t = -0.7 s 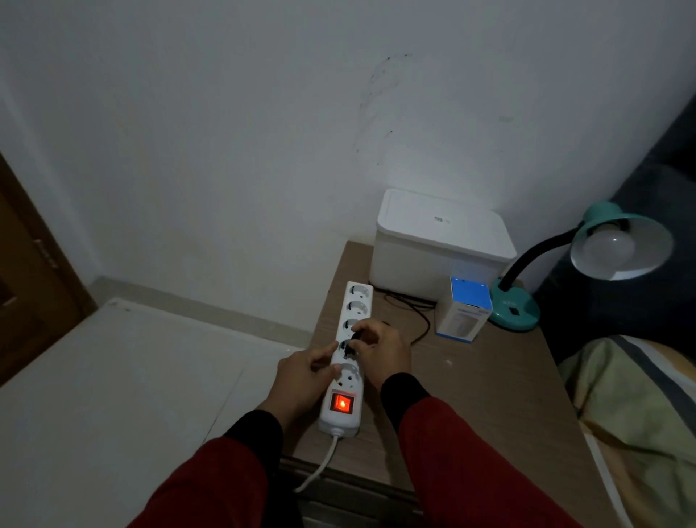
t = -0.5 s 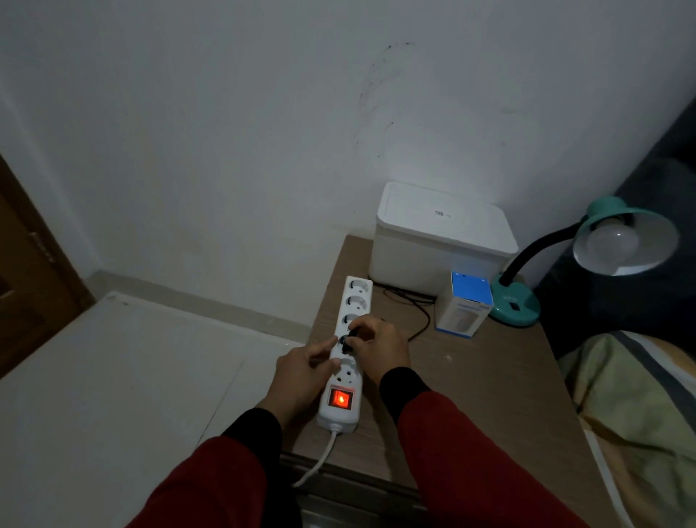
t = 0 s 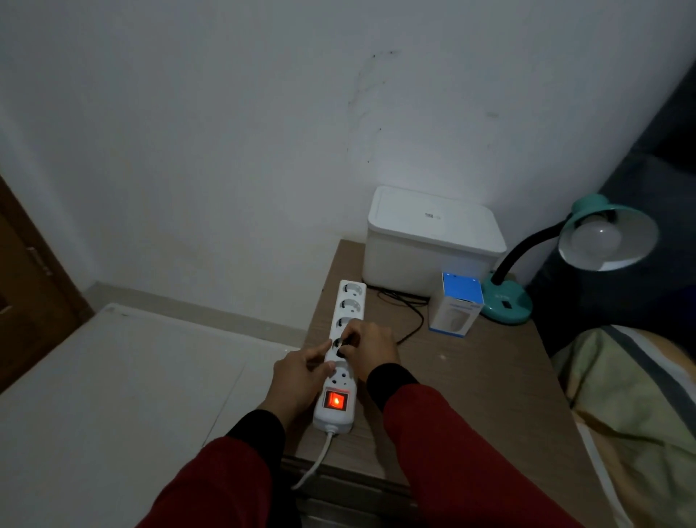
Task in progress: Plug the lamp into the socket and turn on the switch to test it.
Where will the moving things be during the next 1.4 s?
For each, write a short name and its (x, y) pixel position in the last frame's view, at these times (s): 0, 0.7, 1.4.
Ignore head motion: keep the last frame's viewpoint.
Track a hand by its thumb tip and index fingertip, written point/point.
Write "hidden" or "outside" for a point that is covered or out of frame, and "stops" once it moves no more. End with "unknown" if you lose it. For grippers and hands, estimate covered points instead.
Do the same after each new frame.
left hand: (333, 362)/(330, 337) (363, 342)/(340, 329) (521, 331)/(505, 320)
right hand: (345, 345)/(343, 338) (442, 367)/(460, 357) (547, 342)/(550, 336)

